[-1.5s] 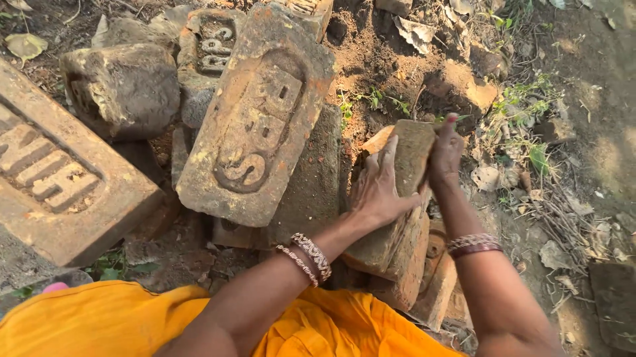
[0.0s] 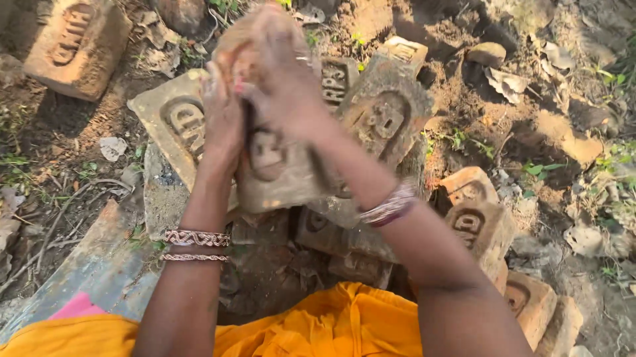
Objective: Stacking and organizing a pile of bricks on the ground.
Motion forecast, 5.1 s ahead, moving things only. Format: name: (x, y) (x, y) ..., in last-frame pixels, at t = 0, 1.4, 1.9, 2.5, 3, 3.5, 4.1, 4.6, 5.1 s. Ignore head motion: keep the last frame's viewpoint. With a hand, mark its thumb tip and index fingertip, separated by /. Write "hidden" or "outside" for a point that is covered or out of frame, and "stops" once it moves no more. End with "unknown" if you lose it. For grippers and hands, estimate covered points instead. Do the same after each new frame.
grey-brown stamped brick: (273, 124) (311, 175) stops
tan brick stamped HIND: (478, 238) (470, 241) (466, 249) (504, 171) (438, 154) stops
reddish-orange brick: hidden (506, 277) (506, 277) (506, 277) (506, 277) (506, 277) (496, 286) (489, 293) (478, 289)
left hand: (242, 74)/(224, 57) (469, 259)/(437, 223) (459, 242)/(423, 225) (506, 185)/(453, 168) (467, 231)/(436, 213) (464, 281)/(438, 265) (490, 331)/(438, 291) (484, 337)/(437, 294) (474, 336)/(429, 296)
right hand: (257, 66)/(258, 33) (493, 201)/(529, 208) (479, 220)/(487, 233) (510, 140)/(534, 127) (430, 169)/(453, 147) (519, 227)/(537, 224) (504, 270)/(511, 292) (496, 251)/(502, 259) (479, 244)/(485, 249)

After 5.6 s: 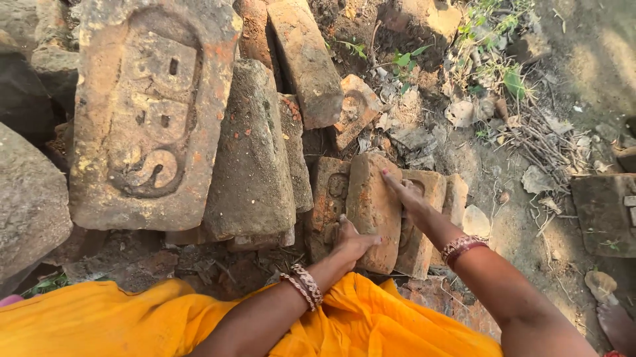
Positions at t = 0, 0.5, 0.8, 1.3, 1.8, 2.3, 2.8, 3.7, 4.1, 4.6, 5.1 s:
reddish-orange brick: (375, 211) (373, 71) (292, 36) (330, 68) stops
tan brick stamped RPS: (419, 228) (419, 228) (419, 228) (419, 228) (418, 207) (422, 205) (415, 195) (412, 220) (409, 229) (416, 220) (427, 163)
left hand: (380, 238)/(353, 221) (390, 112)/(324, 83) (396, 59)/(328, 10) (398, 218)/(376, 187) (383, 241)/(365, 216) (390, 243)/(376, 219) (383, 249)/(370, 232) (390, 211)/(372, 203) (384, 196)/(383, 197) (391, 185)/(389, 186) (400, 129)/(390, 130)
right hand: (384, 175)/(407, 182) (385, 35)/(412, 29) (341, 11)/outside (414, 122)/(419, 119) (425, 188)/(420, 189) (418, 192)/(447, 198) (418, 158)/(436, 153) (424, 204)/(443, 193) (406, 249)/(434, 229) (394, 253)/(448, 240) (418, 155)/(460, 146)

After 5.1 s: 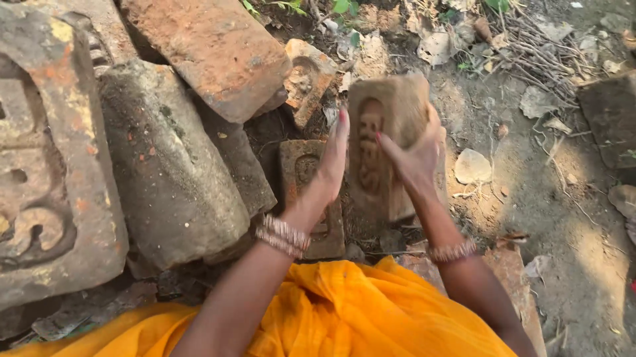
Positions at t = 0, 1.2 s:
tan brick stamped RPS: (390, 147) (363, 120)
left hand: (341, 119)/(341, 112) (299, 194)/(275, 204)
right hand: (378, 137)/(431, 107) (327, 210)/(342, 191)

